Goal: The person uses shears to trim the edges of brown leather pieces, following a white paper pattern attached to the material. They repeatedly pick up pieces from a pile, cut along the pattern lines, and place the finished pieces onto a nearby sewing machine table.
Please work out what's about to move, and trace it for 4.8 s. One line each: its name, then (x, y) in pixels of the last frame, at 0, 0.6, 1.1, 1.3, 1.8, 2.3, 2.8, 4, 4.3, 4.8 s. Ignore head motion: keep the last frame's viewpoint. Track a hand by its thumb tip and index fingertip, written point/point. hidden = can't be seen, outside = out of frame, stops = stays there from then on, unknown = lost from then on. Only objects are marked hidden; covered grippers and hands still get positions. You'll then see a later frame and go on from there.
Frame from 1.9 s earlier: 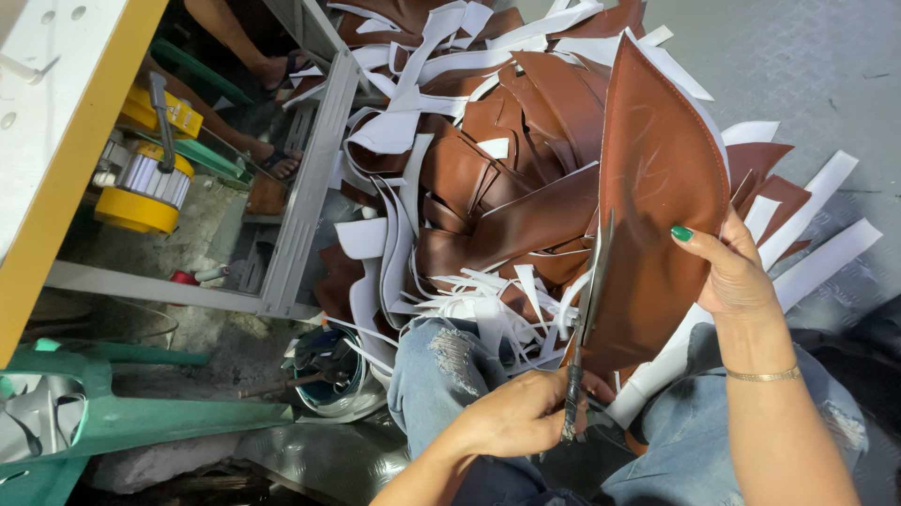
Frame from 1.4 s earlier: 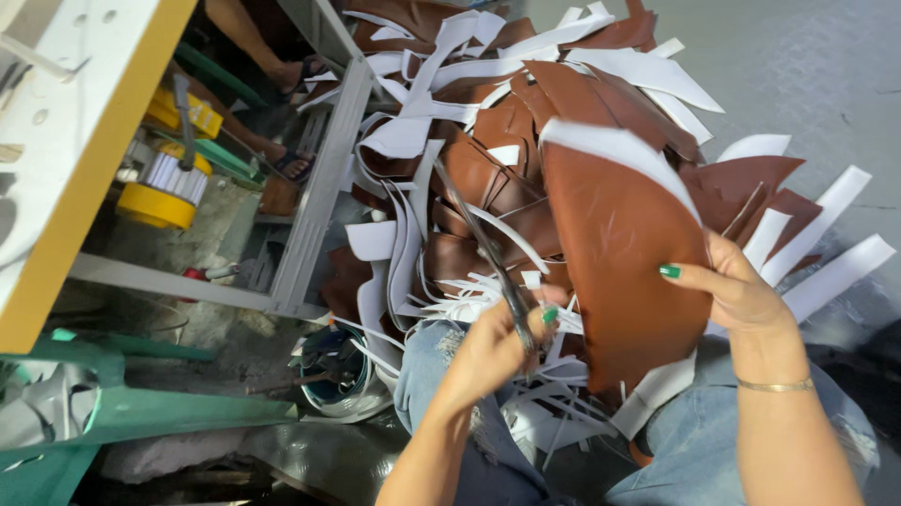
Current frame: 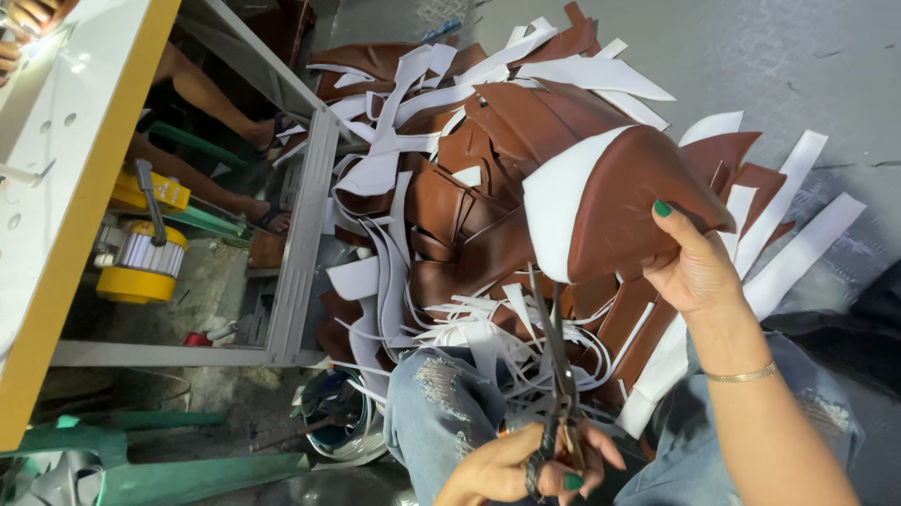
large metal shears: (562, 379) (574, 373) (574, 370) (574, 371) (570, 373) (567, 372) (563, 382) (548, 371) (546, 369) (561, 358)
curved brown leather piece with white backing: (626, 201) (634, 201) (633, 205) (621, 213) (623, 213) (632, 205) (614, 223) (610, 243) (592, 253) (626, 211)
left hand: (563, 477)/(604, 460) (566, 490)/(617, 475) (565, 488)/(616, 475) (560, 491)/(609, 476) (566, 489)/(611, 477) (558, 488)/(604, 477) (540, 494)/(586, 494) (533, 460)/(587, 453) (543, 439)/(594, 431) (556, 456)/(594, 453)
right hand: (662, 212)/(662, 187) (658, 217)/(660, 187) (652, 221)/(655, 186) (648, 224)/(652, 188) (642, 228)/(650, 191) (639, 229)/(647, 192) (638, 237)/(642, 206) (619, 270)/(613, 228) (612, 268)/(606, 225) (641, 219)/(639, 196)

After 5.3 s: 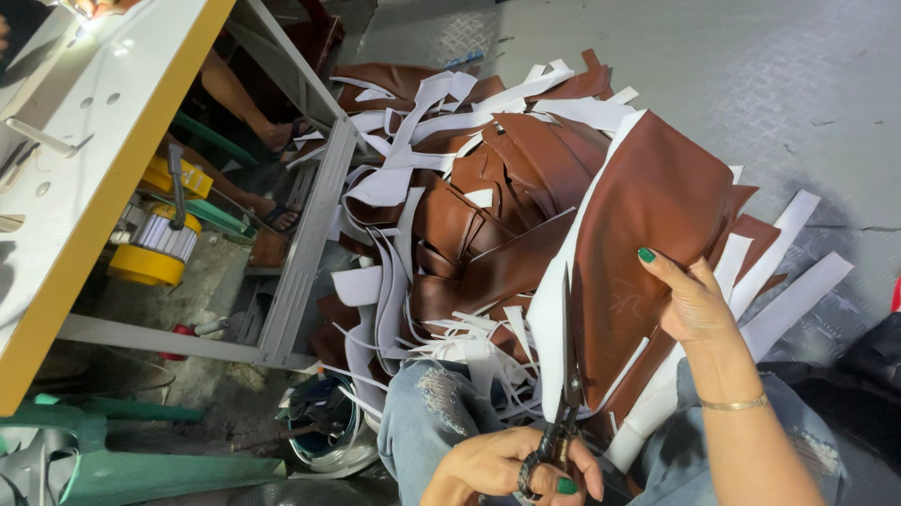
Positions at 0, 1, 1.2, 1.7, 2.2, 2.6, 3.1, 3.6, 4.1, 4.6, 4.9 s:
large metal shears: (570, 382) (562, 377) (563, 381) (564, 386) (567, 391) (568, 402) (566, 395) (562, 385) (565, 380) (552, 369) (550, 366)
curved brown leather piece with white backing: (641, 232) (633, 242) (635, 243) (621, 266) (625, 268) (626, 265) (631, 259) (614, 267) (616, 272) (596, 286) (597, 287)
left hand: (565, 491)/(585, 494) (541, 488)/(588, 481) (548, 491)/(585, 486) (550, 502)/(580, 495) (555, 504)/(587, 503) outside (565, 498)/(584, 500) (550, 491)/(581, 496) (560, 481)/(579, 492) (547, 476)/(582, 472) (546, 469)/(578, 466)
right hand: (649, 256)/(653, 223) (634, 273)/(630, 244) (638, 271)/(633, 243) (634, 291)/(626, 265) (636, 291)/(627, 263) (677, 259)/(652, 231) (640, 269)/(637, 235) (630, 282)/(624, 249) (629, 284)/(619, 254) (614, 305)/(603, 269) (614, 310)/(602, 275)

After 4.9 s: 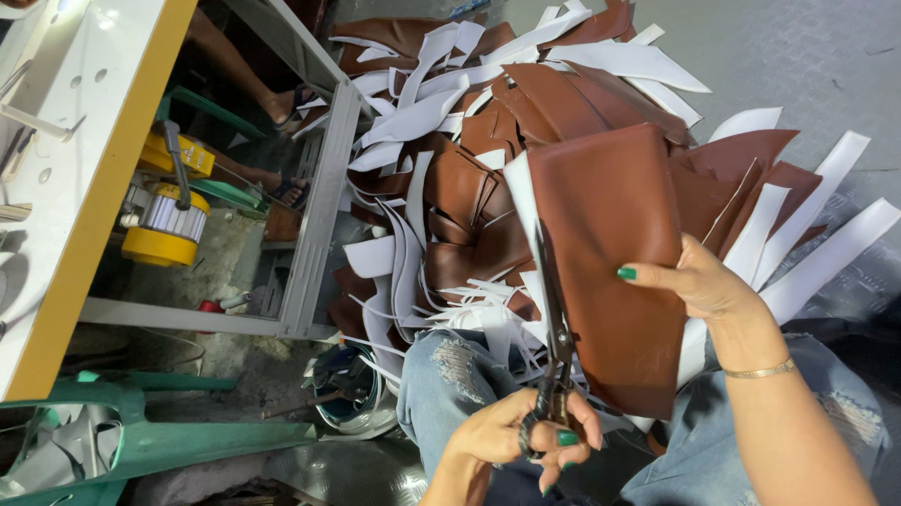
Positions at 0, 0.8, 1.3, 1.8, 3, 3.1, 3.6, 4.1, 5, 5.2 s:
large metal shears: (559, 340) (540, 326) (537, 327) (537, 334) (534, 246) (527, 235) (414, 204) (352, 219) (332, 235) (349, 264)
curved brown leather piece with white backing: (610, 253) (599, 285) (594, 288) (596, 287) (619, 252) (613, 243) (629, 221) (600, 243) stops
left hand: (556, 445)/(590, 441) (546, 424)/(581, 420) (546, 436)/(586, 415) (549, 417)/(581, 412) (532, 330)/(568, 332) (532, 308)/(555, 315) (438, 212)/(453, 216) (384, 222)/(403, 230) (368, 248)/(381, 248) (388, 287)/(395, 282)
right hand: (628, 277)/(614, 240) (623, 300)/(603, 253) (623, 304)/(602, 261) (628, 305)/(608, 266) (648, 289)/(629, 246) (651, 283)/(634, 231) (678, 222)/(710, 199) (547, 228)/(561, 201) (450, 189)/(446, 177) (459, 157)/(450, 138)

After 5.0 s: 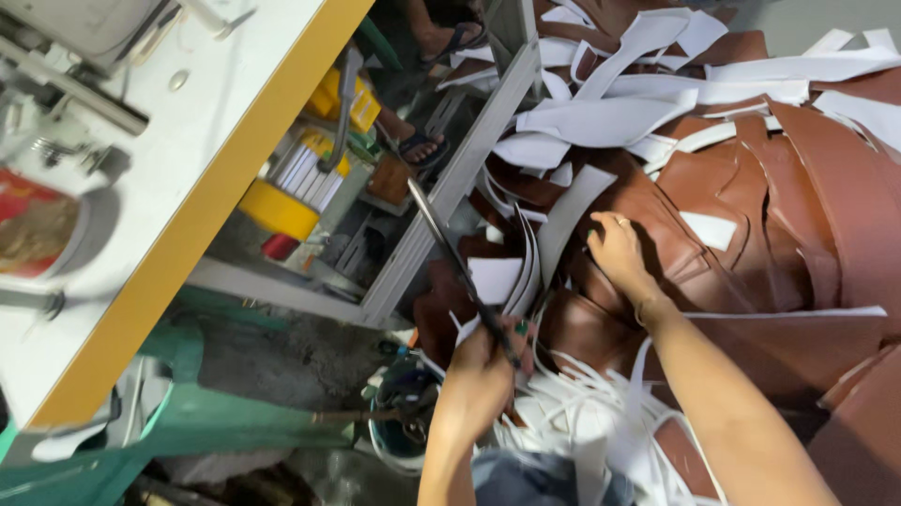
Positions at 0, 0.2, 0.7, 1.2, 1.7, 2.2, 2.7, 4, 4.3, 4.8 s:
large metal shears: (472, 288) (470, 322) (484, 341) (489, 268) (651, 305) (782, 350) (718, 339) outside outside outside
bottle-shaped brown leather piece with white backing: (598, 122) (598, 122) (594, 123) (685, 215) (734, 298) (898, 339) outside outside outside outside
left hand: (518, 334)/(530, 334) (516, 386)/(525, 378) (524, 421)/(543, 410) (541, 318)/(556, 321) (680, 378)/(685, 368) (819, 433)/(835, 435) (786, 423)/(782, 411) outside outside outside
right hand: (594, 233)/(596, 216) (617, 193)/(618, 166) (679, 127)/(687, 118) (776, 252)/(773, 234) (599, 367)/(626, 341) (884, 327)/(879, 314) outside outside outside outside

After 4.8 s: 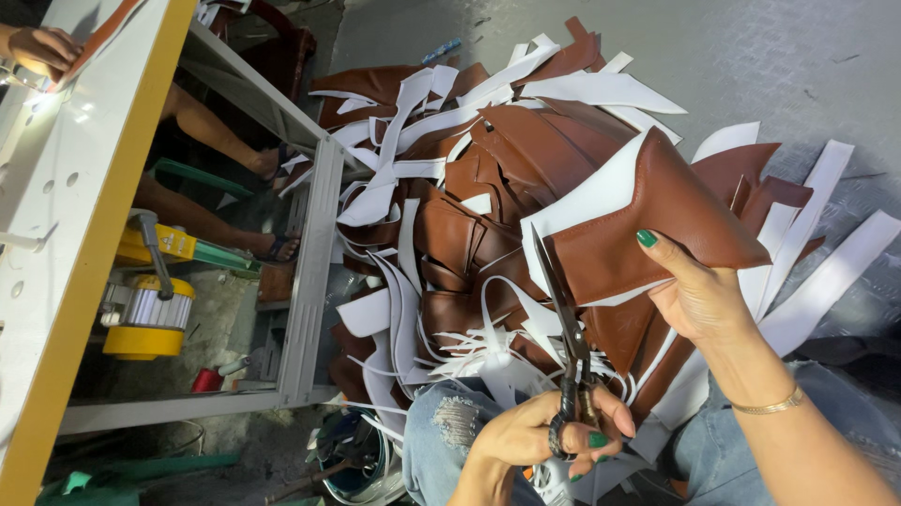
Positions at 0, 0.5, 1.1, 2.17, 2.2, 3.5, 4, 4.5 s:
large metal shears: (573, 335) (554, 327) (570, 420) (594, 444) (595, 443) (567, 388) (564, 367) (565, 360)
bottle-shaped brown leather piece with white backing: (645, 222) (631, 237) (687, 195) (628, 234) (628, 235) (620, 217) (612, 200) (619, 198)
left hand: (578, 437)/(622, 434) (573, 424)/(604, 420) outside outside outside (563, 461)/(562, 437) (566, 426)/(550, 413) (566, 416)/(550, 397)
right hand: (650, 240)/(659, 203) (639, 253)/(638, 215) (677, 261)/(672, 205) (651, 309)/(626, 248) (652, 310)/(626, 248) (655, 245)/(641, 206) (620, 252)/(619, 215) (623, 248)/(626, 211)

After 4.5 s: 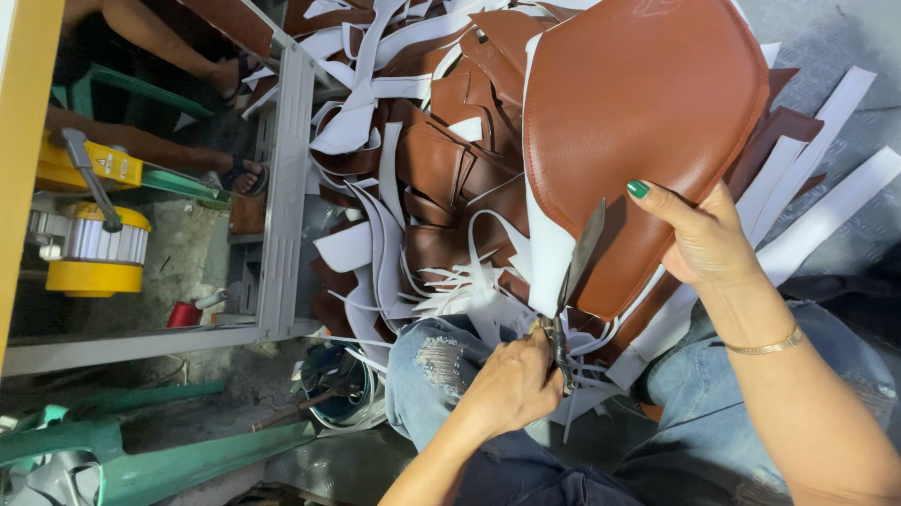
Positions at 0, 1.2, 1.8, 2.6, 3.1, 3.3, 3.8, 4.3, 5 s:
large metal shears: (559, 312) (565, 269) (578, 281) (567, 299) (560, 298) (563, 300) (560, 309) (564, 317) (556, 322)
bottle-shaped brown leather piece with white backing: (641, 129) (645, 123) (621, 148) (599, 157) (601, 149) (597, 163) (598, 162) (603, 165) (614, 152)
left hand: (557, 371)/(541, 348) (601, 345)/(600, 331) (613, 389)/(633, 371) (589, 419)/(623, 399) (584, 417)/(617, 391) (591, 420)/(624, 397) (581, 433)/(618, 412) (584, 434)/(612, 426) (562, 448)/(602, 429)
right hand: (638, 191)/(646, 146) (622, 196)/(638, 148) (622, 199)/(626, 158) (619, 215)/(610, 179) (612, 221)/(604, 189) (613, 221)/(605, 189) (628, 225)/(611, 187) (640, 221)/(624, 188) (644, 238)/(627, 201)

